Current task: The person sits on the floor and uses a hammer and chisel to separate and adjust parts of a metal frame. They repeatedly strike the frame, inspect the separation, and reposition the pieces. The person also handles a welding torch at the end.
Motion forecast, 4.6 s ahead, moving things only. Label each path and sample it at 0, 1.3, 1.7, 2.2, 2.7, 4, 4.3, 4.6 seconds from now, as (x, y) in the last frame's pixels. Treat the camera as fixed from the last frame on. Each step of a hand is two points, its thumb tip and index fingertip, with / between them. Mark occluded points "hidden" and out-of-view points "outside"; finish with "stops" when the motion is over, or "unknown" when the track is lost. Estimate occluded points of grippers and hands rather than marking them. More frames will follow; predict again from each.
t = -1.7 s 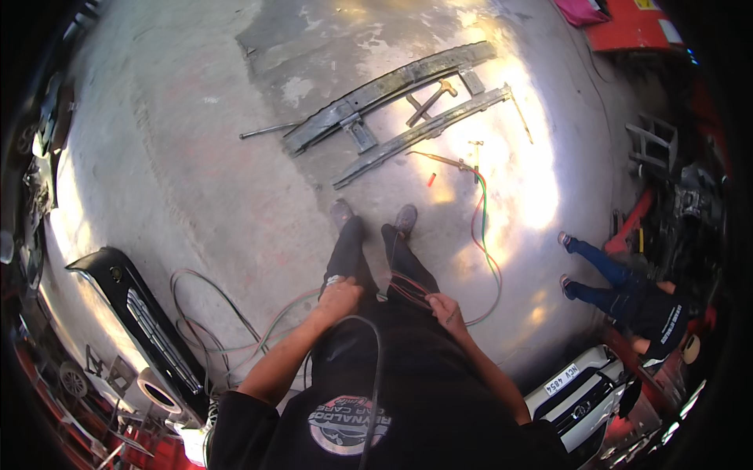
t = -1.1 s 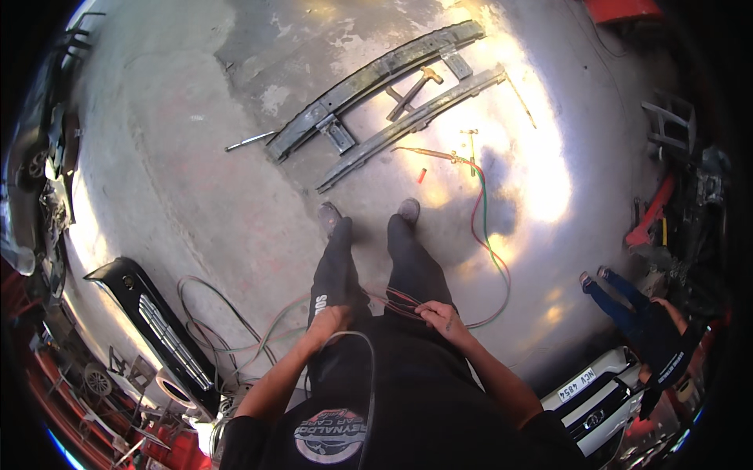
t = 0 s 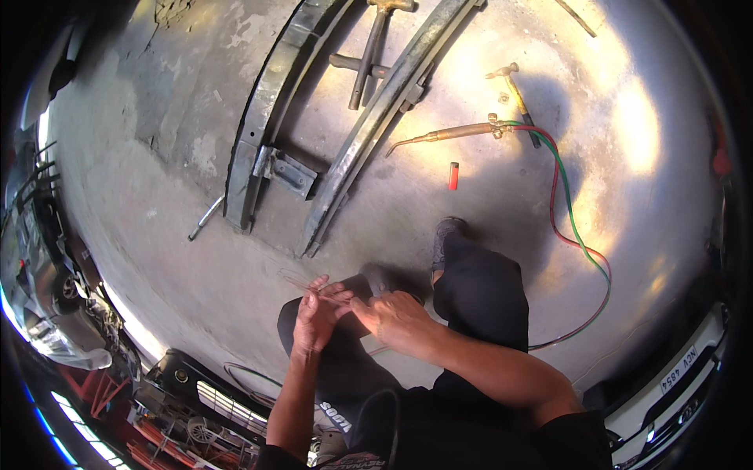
gray metal bumper frame: (315, 88) (345, 60) (350, 73) (316, 32) (279, 44) (314, 57) (308, 49) (305, 44)
left hand: (312, 297)/(328, 277) (325, 216)/(310, 201) (304, 237)/(291, 218) (258, 236)/(240, 215) (218, 216)/(207, 201) (255, 202)/(243, 190) (248, 211)/(235, 196) (246, 216)/(233, 199)
right hand: (374, 320)/(361, 302) (529, 166)/(541, 147) (446, 109)/(446, 93) (401, 130)/(396, 109) (431, 124)/(429, 107) (297, 126)/(248, 134) (292, 118)/(245, 122) (329, 75)/(281, 71)

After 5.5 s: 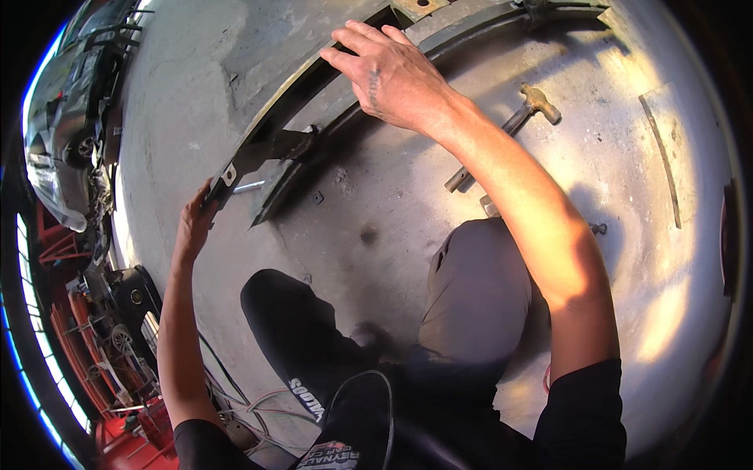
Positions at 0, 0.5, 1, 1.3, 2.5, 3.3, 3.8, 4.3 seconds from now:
gray metal bumper frame: (341, 76) (344, 76) (326, 95) (342, 77) stops
long steel chisel: (245, 188) (243, 189) (241, 191) (240, 192) (197, 169) (197, 179) (209, 150) (208, 146)
yellow-handled hammer: (597, 230) (597, 230) (597, 230) (597, 230) (597, 230) (597, 230) (597, 230) (570, 261)
metal-handled ball-peen hammer: (508, 129) (508, 129) (508, 129) (508, 129) (487, 139) (444, 146) (444, 173) (444, 173)
left hand: (214, 201)/(211, 179) (186, 170)/(208, 168) (250, 186)/(257, 179) (260, 188)/(261, 185) (201, 182)/(201, 183) (203, 184)/(205, 187) (208, 165)/(209, 158) (200, 159)/(208, 139)
right hand: (354, 69)/(331, 51) (373, 64)/(342, 42) (366, 72)/(345, 45) (366, 73)/(346, 49) (434, 174)/(471, 159) (402, 174)/(420, 177) (478, 78)/(494, 87) (551, 281)/(566, 272)

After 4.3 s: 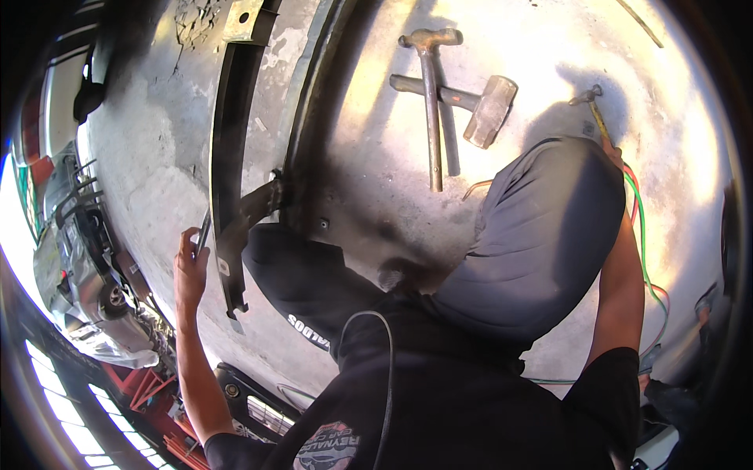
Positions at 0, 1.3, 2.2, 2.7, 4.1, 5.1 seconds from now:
long steel chisel: (202, 235) (193, 202) (195, 189) (192, 187) (191, 191) (198, 177)
yellow-handled hammer: (600, 121) (642, 129) (509, 21) (360, 90) (343, 102) (324, 108)
left hand: (204, 250)/(198, 230) (170, 219)/(169, 204) (147, 173)/(161, 190) (160, 156)/(170, 176) (161, 169)/(159, 156) (186, 152)/(193, 152)
right hand: (595, 151)/(602, 135) (632, 141)/(639, 141) (487, 38)/(462, 1) (376, 147)/(368, 128) (371, 143)/(366, 124) (349, 148)/(344, 126)

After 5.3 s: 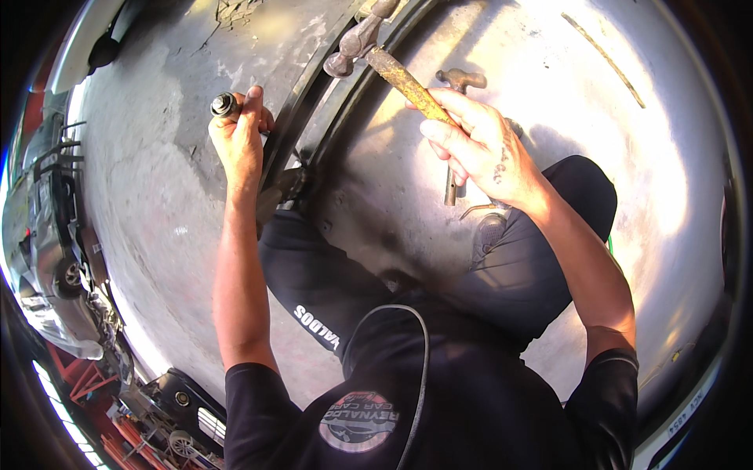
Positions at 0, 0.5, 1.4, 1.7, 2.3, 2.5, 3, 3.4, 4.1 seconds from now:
long steel chisel: (256, 125) (244, 131) (248, 129) (244, 143) (260, 139) (259, 136) (260, 138) (263, 127) (259, 125)
yellow-handled hammer: (412, 90) (266, 89) (263, 102) (316, 51) (392, 65) (397, 70) (376, 86) (373, 90) (365, 100)
left hand: (255, 90)/(254, 120) (254, 96)/(255, 124) (259, 97)/(258, 129) (246, 109)/(251, 140) (236, 106)/(243, 140) (237, 102)/(245, 133) (246, 102)/(251, 136) (258, 88)/(264, 121) (259, 91)/(264, 119)
right hand: (430, 127)/(418, 109) (327, 141)/(282, 66) (309, 101)/(302, 57) (343, 112)/(342, 52) (411, 108)/(404, 68) (420, 112)/(411, 72) (401, 132)/(395, 93) (398, 134)/(392, 88) (392, 143)/(386, 97)

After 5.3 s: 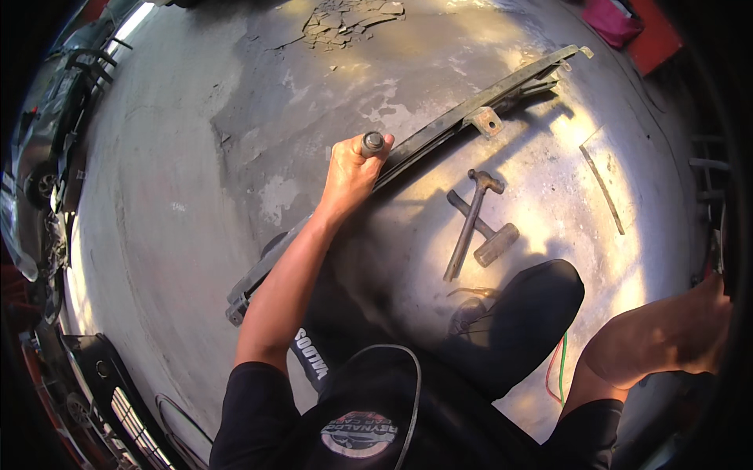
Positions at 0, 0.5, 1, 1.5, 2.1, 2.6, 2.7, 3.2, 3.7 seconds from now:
gray metal bumper frame: (429, 139) (429, 139) (415, 141) (421, 151) (397, 175) (410, 193) (411, 193) (415, 183) (412, 185)
long steel chisel: (367, 150) (348, 155) (315, 176) (254, 194) (237, 243) (190, 271) (194, 272) (198, 294) (211, 247)
yellow-handled hammer: (718, 253) (487, 139) (376, 113) (387, 105) (423, 130) (459, 132) (460, 129) (450, 122) (439, 134)
left hand: (392, 137)/(368, 161) (370, 138)/(356, 166) (293, 136)/(293, 167) (224, 155)/(232, 183) (197, 230)/(217, 248) (179, 254)/(203, 260) (184, 254)/(208, 260) (185, 281)/(211, 287) (175, 238)/(193, 250)

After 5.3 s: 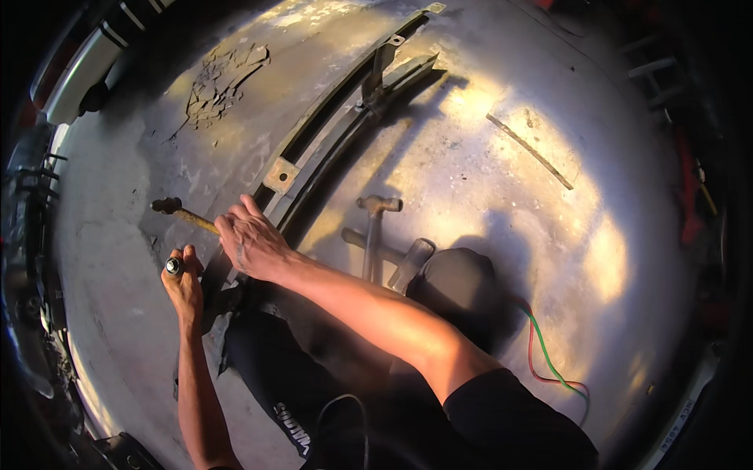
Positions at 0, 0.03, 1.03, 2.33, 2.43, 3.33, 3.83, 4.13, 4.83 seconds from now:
gray metal bumper frame: (273, 206) (270, 207) (268, 194) (277, 173) (278, 174) (278, 163) (291, 164) (296, 157) (300, 148)
long steel chisel: (188, 273) (188, 273) (193, 239) (277, 119) (277, 127) (289, 105) (301, 117) (308, 126) (311, 111)
yellow-handled hammer: (200, 222) (196, 225) (209, 216) (243, 227) (243, 227) (239, 225) (235, 227) stops
left hand: (186, 247)/(191, 268) (188, 248)/(194, 267) (183, 214)/(193, 226) (262, 107)/(276, 116) (269, 121)/(284, 129) (285, 97)/(289, 98) (311, 116)/(308, 117) (321, 125)/(315, 123) (322, 112)/(324, 111)
right hand: (224, 239)/(224, 232) (224, 241)/(223, 233) (235, 238)/(239, 227) (251, 242)/(248, 222) (251, 243)/(248, 222) (245, 242)/(244, 225) stops

